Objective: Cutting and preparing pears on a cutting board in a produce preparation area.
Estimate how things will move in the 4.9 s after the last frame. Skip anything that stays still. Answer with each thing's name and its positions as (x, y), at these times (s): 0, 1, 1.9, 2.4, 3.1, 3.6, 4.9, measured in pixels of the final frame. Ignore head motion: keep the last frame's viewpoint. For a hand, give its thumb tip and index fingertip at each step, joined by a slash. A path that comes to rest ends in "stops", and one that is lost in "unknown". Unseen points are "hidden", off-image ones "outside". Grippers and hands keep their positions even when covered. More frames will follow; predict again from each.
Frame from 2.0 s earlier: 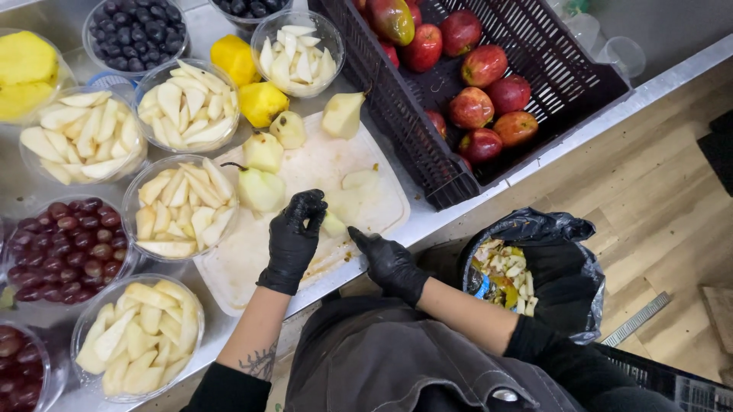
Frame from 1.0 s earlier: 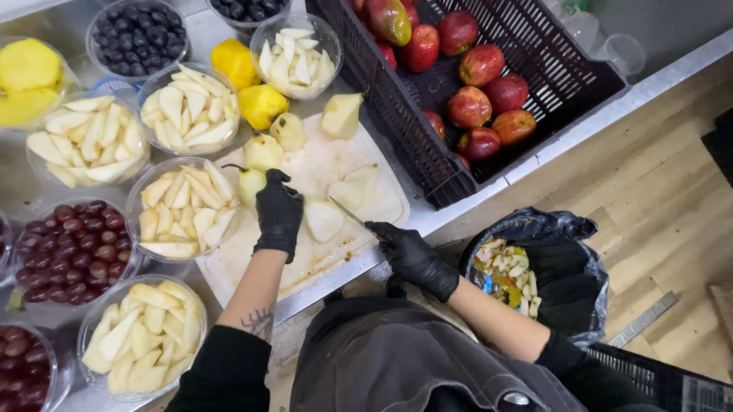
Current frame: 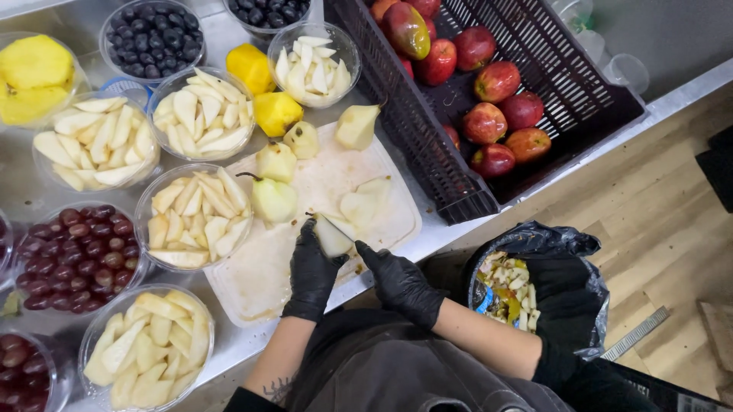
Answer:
kitchen knife: (346, 236) (374, 241) (350, 249) (339, 242) (342, 241) (461, 231) (345, 245)
large peeled pear piece: (332, 236) (334, 221) (313, 250) (325, 242) (319, 239) (339, 240) (317, 243)
left hand: (346, 255)/(313, 219) (345, 244)/(306, 214) (310, 259)/(291, 244) (329, 247)/(304, 229) (339, 242)/(303, 224) (346, 248)/(321, 229) (331, 247)/(310, 230)
right hand: (379, 279)/(361, 239) (401, 272)/(381, 240) (388, 278)/(364, 252) (368, 279)/(350, 246) (376, 274)/(357, 249) (480, 267)/(472, 240) (375, 277)/(359, 249)

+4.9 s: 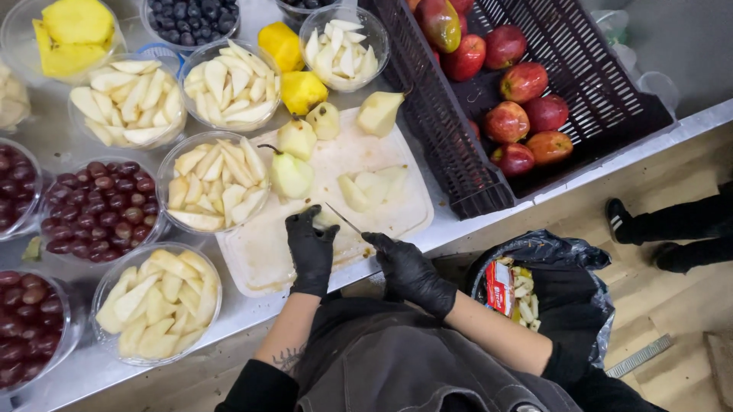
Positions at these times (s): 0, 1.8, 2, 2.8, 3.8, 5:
kitchen knife: (353, 227) hidden hidden (423, 213) (373, 220) (422, 232)
large peeled pear piece: (325, 221) hidden (344, 210) (347, 59) hidden hidden
peeled pear wedge: (353, 193) (353, 193) (353, 193) (353, 193) (347, 212) (339, 173)
right hand: (379, 261)/(366, 232) (447, 253)/(436, 243) (455, 262)/(445, 230) (442, 249)/(437, 228) (396, 257)/(384, 224) (441, 276)/(434, 241)

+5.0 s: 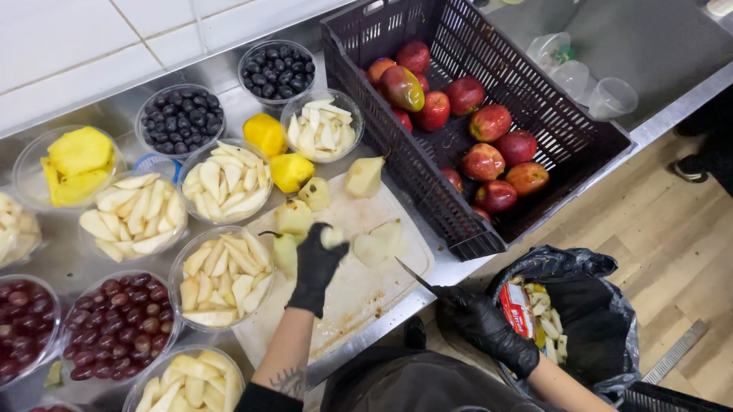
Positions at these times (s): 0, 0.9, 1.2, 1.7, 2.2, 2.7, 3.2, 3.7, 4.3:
kitchen knife: (421, 280) (424, 276) (419, 277) (388, 290) (385, 289) (407, 298) (417, 299) (407, 323) (404, 316)
flat peeled pear slab: (369, 248) (369, 253) (367, 271) (362, 273) (359, 266) (367, 272) (365, 281) (362, 289) (371, 278)
left hand: (348, 245)/(332, 231) (371, 268)/(368, 237) (360, 277)/(361, 261) (365, 289)/(346, 270) (362, 289)/(340, 271) (354, 278)/(357, 253) (362, 277)/(372, 268) (343, 284)/(356, 269) (361, 298)/(363, 263)
right hand: (449, 320)/(434, 287) (450, 308)/(437, 285) (446, 314)/(434, 288) (414, 319)/(397, 293) (412, 321)/(401, 297) (442, 328)/(420, 306) (450, 328)/(434, 307) (444, 340)/(429, 328) (438, 333)/(425, 320)

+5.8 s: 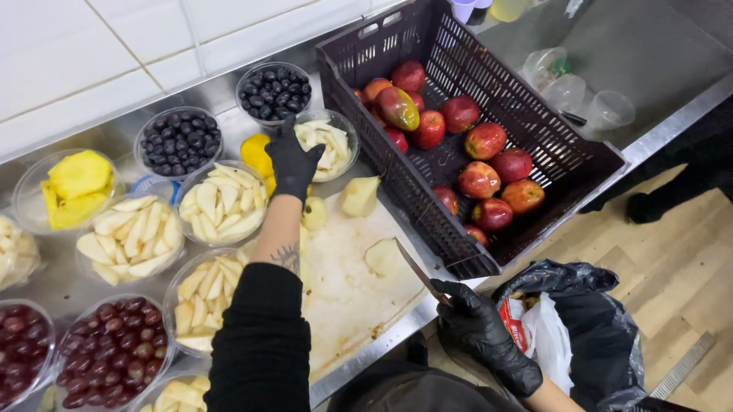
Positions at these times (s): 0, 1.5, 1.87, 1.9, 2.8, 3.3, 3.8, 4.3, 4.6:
kitchen knife: (424, 277) (396, 284) (363, 280) (362, 280) (364, 297) (392, 324) (386, 303) (422, 302) (439, 310)
rounded peeled pear slab: (384, 256) (362, 284) (360, 280) (359, 281) (356, 282) (367, 282) (374, 280) (339, 229) (315, 195)
left hand: (319, 147)/(291, 116) (339, 280)/(335, 265) (371, 296)/(346, 280) (371, 294)/(345, 279) (359, 297)/(336, 290) (352, 278)/(364, 265) (368, 295)/(360, 264) (366, 266)/(368, 268) (341, 200)/(322, 191)
right hand: (441, 312)/(436, 290) (429, 312)/(410, 287) (404, 311)/(377, 284) (403, 312)/(376, 285) (403, 331)/(382, 301) (415, 346)/(399, 328) (408, 327)/(391, 303) (451, 326)/(435, 308) (472, 352)/(454, 320)

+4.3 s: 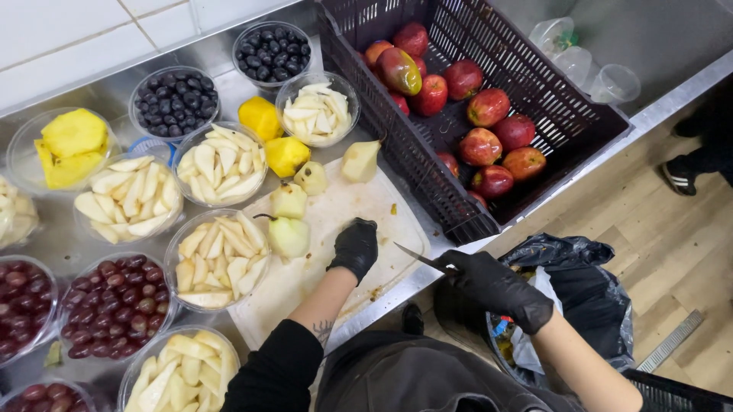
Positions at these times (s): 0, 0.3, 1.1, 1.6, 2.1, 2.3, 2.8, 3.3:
kitchen knife: (424, 260) (440, 269) (442, 276) (438, 272) (426, 273) (429, 257) (371, 244) (365, 244)
rounded peeled pear slab: (343, 191) (320, 155) (325, 94) (321, 87) (317, 104) stops
peeled pear chunk with dark spot: (310, 177) (310, 177) (310, 177) (310, 177) (316, 176) (333, 195) (361, 241) (360, 241)
left hand: (368, 231)/(370, 234) (345, 161)/(326, 153) (346, 122)/(346, 99) (309, 91)/(304, 74) (306, 161)/(306, 162) (323, 181)/(323, 175) (346, 242)/(350, 222) (344, 242)/(349, 225)
right hand: (452, 281)/(436, 266) (471, 307)/(455, 278) (474, 285)/(456, 283) (473, 285)/(455, 282) (465, 308)/(444, 280) (453, 296)/(441, 267) (404, 278)/(382, 247) (393, 281)/(376, 247)

